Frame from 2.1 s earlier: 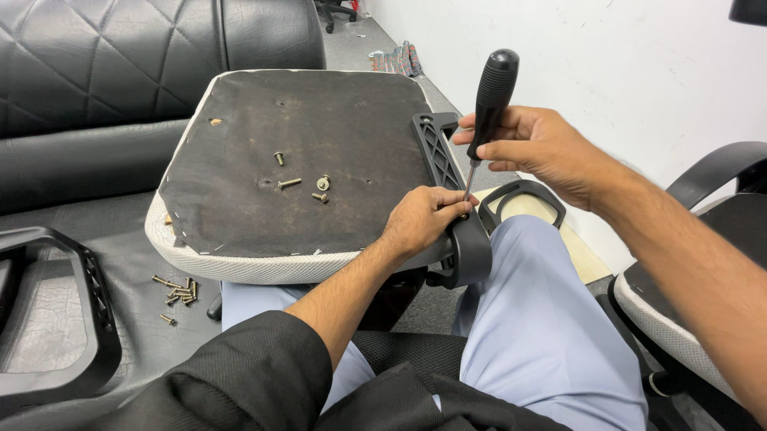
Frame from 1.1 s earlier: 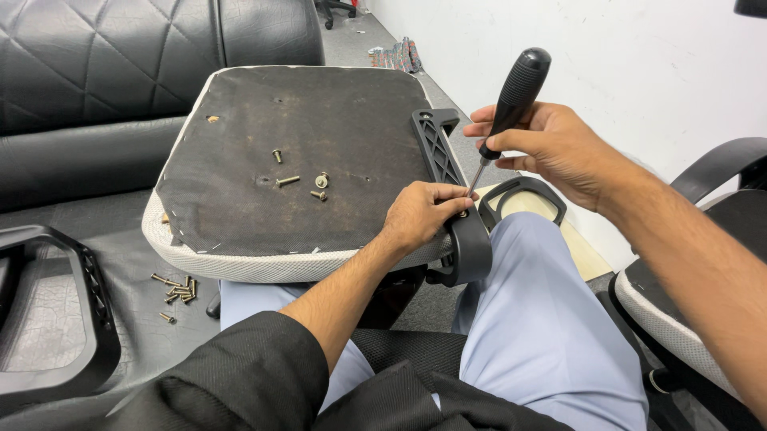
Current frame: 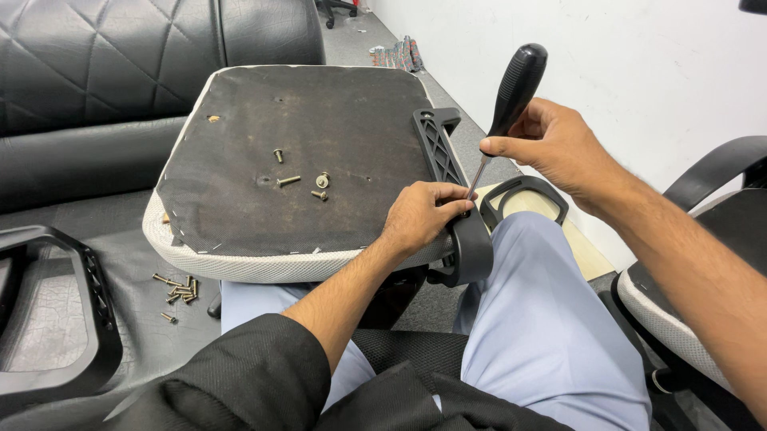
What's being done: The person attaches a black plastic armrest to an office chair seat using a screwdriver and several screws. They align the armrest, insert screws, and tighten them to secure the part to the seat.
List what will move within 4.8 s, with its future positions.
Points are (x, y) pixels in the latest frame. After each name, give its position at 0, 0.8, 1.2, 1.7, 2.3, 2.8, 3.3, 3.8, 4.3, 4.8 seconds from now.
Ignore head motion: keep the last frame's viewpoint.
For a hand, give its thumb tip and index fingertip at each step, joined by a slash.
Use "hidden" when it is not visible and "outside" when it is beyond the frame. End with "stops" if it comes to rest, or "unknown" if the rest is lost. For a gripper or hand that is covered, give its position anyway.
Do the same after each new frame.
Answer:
black-handled screwdriver: (505, 113) (498, 114) (507, 116) (505, 116) (506, 117) (499, 116) (503, 117) (493, 120) (495, 117) (485, 114)
right hand: (488, 147)/(493, 131) (489, 147)/(488, 131) (493, 150)/(480, 126) (486, 156)/(493, 141) (489, 161)/(480, 139) (485, 154)/(479, 134) (485, 159)/(486, 140) (481, 161)/(470, 140) (479, 157)/(482, 139) (480, 149)/(467, 123)

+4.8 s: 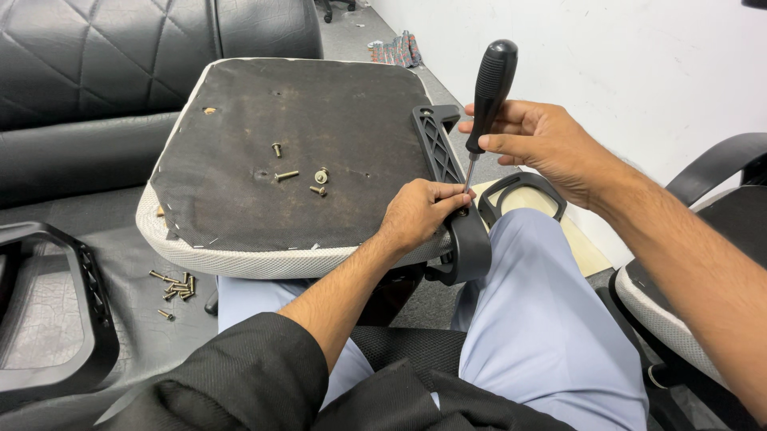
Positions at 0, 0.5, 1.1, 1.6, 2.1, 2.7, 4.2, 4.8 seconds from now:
black-handled screwdriver: (487, 109) (490, 113) (493, 116) (486, 115) (500, 120) (501, 119) (500, 58) (464, 39)
left hand: (466, 197)/(471, 197) (468, 200)/(471, 200) (469, 202)/(472, 200) (468, 205)/(472, 203) (472, 205)/(475, 205) (472, 207)/(471, 201) (475, 210)/(445, 167) (475, 211)/(443, 166)
right hand: (482, 145)/(469, 118) (482, 153)/(468, 133) (477, 152)/(476, 139) (482, 155)/(470, 129) (489, 158)/(478, 144) (486, 160)/(479, 144) (507, 49)/(499, 54) (461, 40)/(468, 34)

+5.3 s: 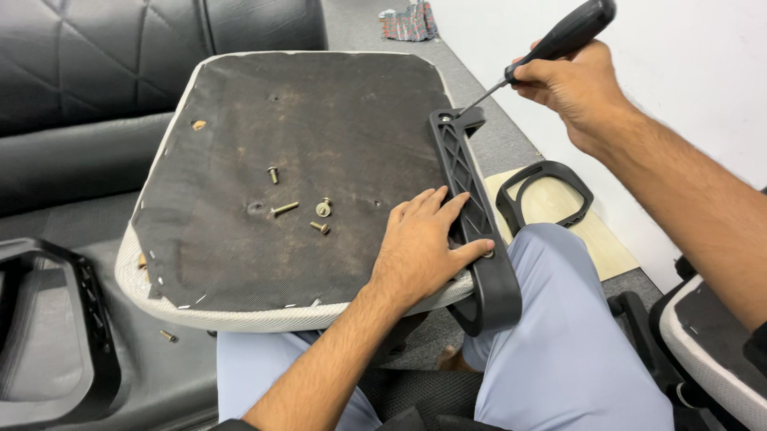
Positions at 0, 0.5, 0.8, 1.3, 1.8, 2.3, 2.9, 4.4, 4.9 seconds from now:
black-handled screwdriver: (542, 51) (525, 47) (515, 47) (496, 42) (495, 39) (495, 37) (497, 37) (498, 208) (498, 206)
right hand: (520, 70)/(529, 55) (510, 61)/(520, 56) (503, 63)/(513, 56) (483, 67)/(488, 43) (475, 59)/(490, 55) (479, 56)/(486, 45) (483, 49)/(489, 43) (454, 209)/(459, 219) (458, 207)/(464, 216)

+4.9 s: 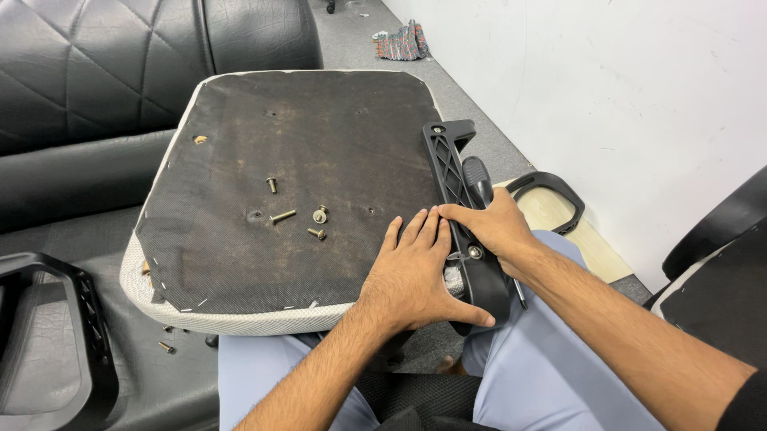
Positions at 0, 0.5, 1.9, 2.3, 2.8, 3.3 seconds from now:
black-handled screwdriver: (485, 208) (530, 163) (534, 159) (520, 159) stops
black plastic armrest: (459, 201) (463, 216) stops
left hand: (489, 327)/(436, 222) (488, 276)/(447, 213) (483, 270)/(469, 251) (491, 286)/(467, 237) (491, 285)/(465, 233) (489, 278)/(470, 240)
right hand: (448, 211)/(454, 219) (517, 157)/(519, 156) (524, 196)/(516, 167) (513, 200)/(502, 172) (509, 198)/(507, 171) (506, 192)/(509, 168)

